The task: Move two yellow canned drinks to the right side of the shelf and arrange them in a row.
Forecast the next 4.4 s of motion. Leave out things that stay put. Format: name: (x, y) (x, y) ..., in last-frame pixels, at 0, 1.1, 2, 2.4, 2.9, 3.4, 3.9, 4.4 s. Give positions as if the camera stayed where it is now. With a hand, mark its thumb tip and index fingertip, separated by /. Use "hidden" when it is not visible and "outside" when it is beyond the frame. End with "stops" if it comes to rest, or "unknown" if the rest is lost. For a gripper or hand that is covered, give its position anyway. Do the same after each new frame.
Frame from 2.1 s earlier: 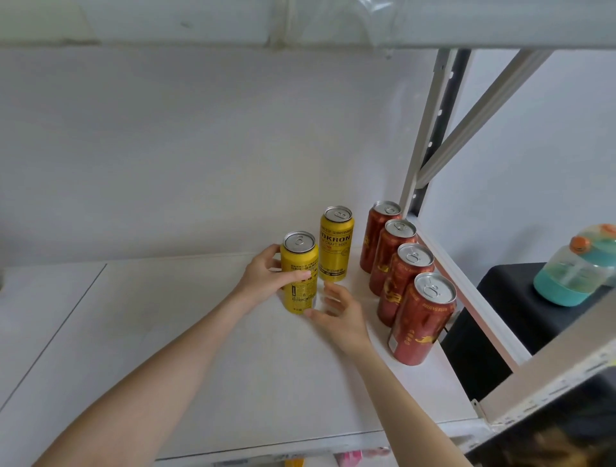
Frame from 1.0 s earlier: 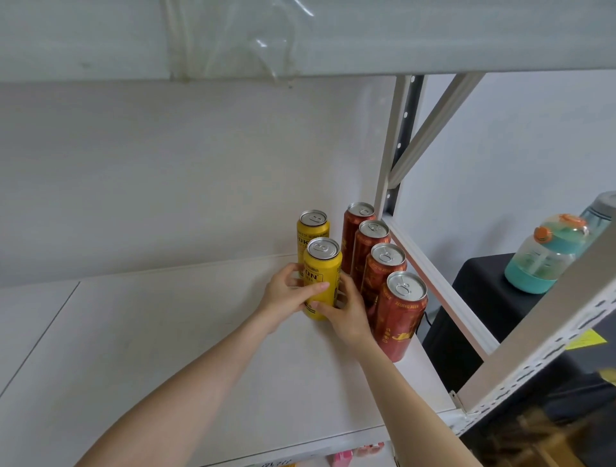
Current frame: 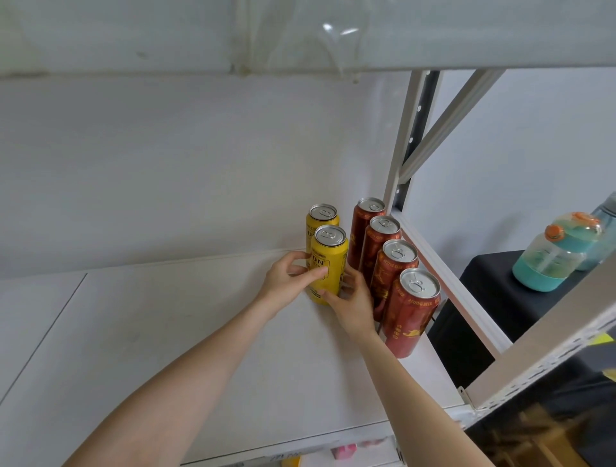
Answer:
left hand: (325, 268)/(313, 257) (141, 369)/(135, 325) outside outside outside outside outside outside
right hand: (319, 291)/(339, 267) (265, 393)/(285, 337) outside outside outside outside outside outside

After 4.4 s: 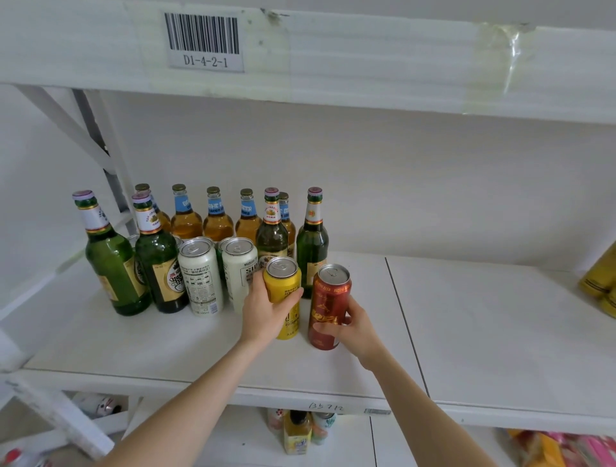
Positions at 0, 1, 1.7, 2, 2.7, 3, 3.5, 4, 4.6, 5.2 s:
yellow drink can: (283, 299) (252, 391) outside outside outside outside outside outside outside outside
red drink can: (328, 307) (340, 396) outside outside outside outside outside outside outside outside
left hand: (302, 290)/(276, 269) (262, 355)/(247, 346) (369, 448)/(337, 419) outside/(446, 445) outside outside outside outside outside outside
right hand: (313, 327)/(325, 297) (322, 406)/(337, 380) outside outside outside outside outside outside outside outside

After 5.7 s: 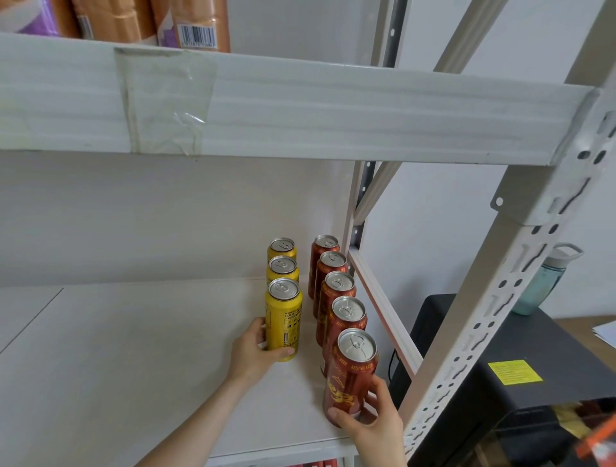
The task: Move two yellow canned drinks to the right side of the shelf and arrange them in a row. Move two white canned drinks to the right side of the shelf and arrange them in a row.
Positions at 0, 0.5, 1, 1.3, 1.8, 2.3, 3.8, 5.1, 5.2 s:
left hand: (291, 355)/(276, 328) (292, 355)/(274, 326) (243, 364)/(239, 344) (216, 414)/(215, 381) outside outside outside outside outside
right hand: (327, 414)/(356, 379) (326, 413)/(355, 381) (327, 417)/(367, 379) (314, 461)/(360, 405) outside outside outside outside outside

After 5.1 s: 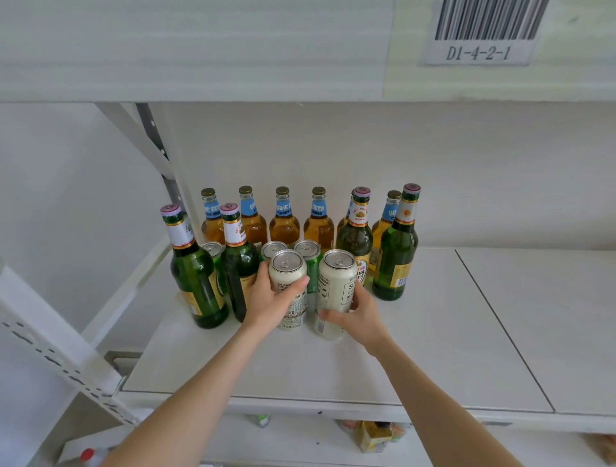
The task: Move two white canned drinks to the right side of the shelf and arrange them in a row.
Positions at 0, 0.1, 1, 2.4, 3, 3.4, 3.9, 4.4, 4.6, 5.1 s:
white drink can: (290, 290) (289, 292) (276, 382) outside outside outside outside outside outside outside
white drink can: (334, 294) (339, 298) (364, 382) outside outside outside outside outside outside outside
left hand: (311, 277)/(285, 257) (308, 279)/(285, 259) (289, 341)/(276, 326) outside outside outside outside outside outside outside
right hand: (318, 314)/(333, 282) (322, 318)/(335, 287) (345, 394)/(362, 368) outside outside outside outside outside outside outside

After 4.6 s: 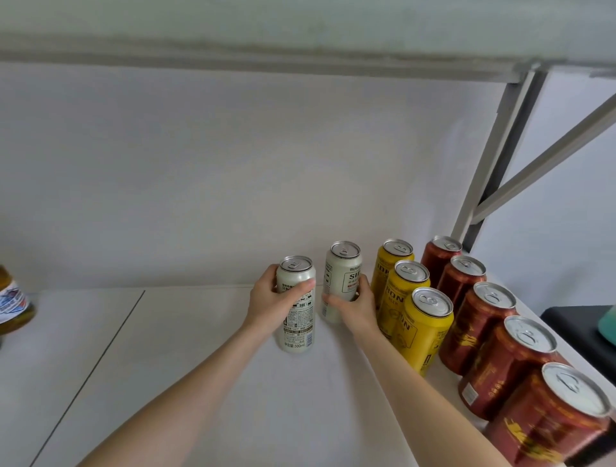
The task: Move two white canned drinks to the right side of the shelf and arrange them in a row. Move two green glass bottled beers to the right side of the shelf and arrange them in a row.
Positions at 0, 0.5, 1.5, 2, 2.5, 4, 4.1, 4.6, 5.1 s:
white drink can: (296, 304) (294, 307) (321, 325) (354, 321) (350, 307) stops
left hand: (312, 282)/(299, 274) (311, 291)/(298, 278) (322, 326)/(314, 319) (355, 319)/(346, 315) (351, 304)/(341, 302) (218, 383)/(213, 343) (202, 407)/(199, 359) outside outside
right hand: (322, 296)/(342, 276) (328, 302)/(351, 280) (313, 357)/(331, 330) (345, 352)/(360, 327) (338, 333)/(359, 309) (310, 410)/(341, 355) (302, 428)/(334, 370) outside outside

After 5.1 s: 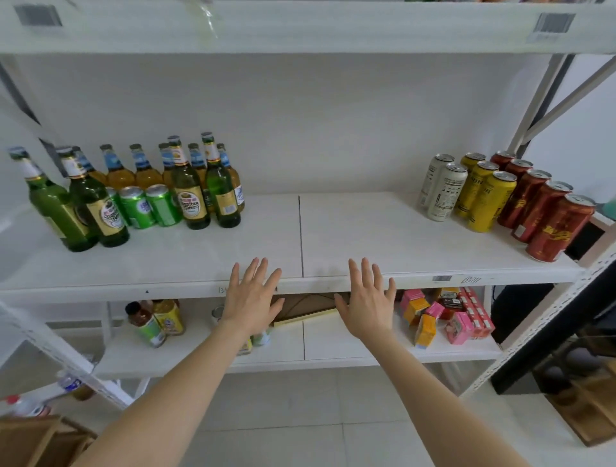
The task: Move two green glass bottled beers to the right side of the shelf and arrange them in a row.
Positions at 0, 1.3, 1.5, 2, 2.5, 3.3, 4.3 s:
green glass beer bottle: (58, 207) (58, 207) (58, 207) (59, 207) (59, 208) (5, 243) (69, 284)
green glass beer bottle: (96, 204) (96, 204) (96, 204) (99, 205) (96, 206) (63, 230) (152, 284)
left hand: (286, 294)/(279, 264) (41, 247)/(34, 219) (37, 220)/(26, 199) (61, 192)/(58, 181) (59, 186)/(57, 177) outside/(9, 201) (66, 237)/(74, 238)
right hand: (336, 289)/(354, 257) (93, 238)/(118, 212) (83, 228)/(113, 204) (84, 220)/(106, 202) (82, 220)/(100, 203) (52, 233)/(66, 227) (135, 290)/(157, 279)

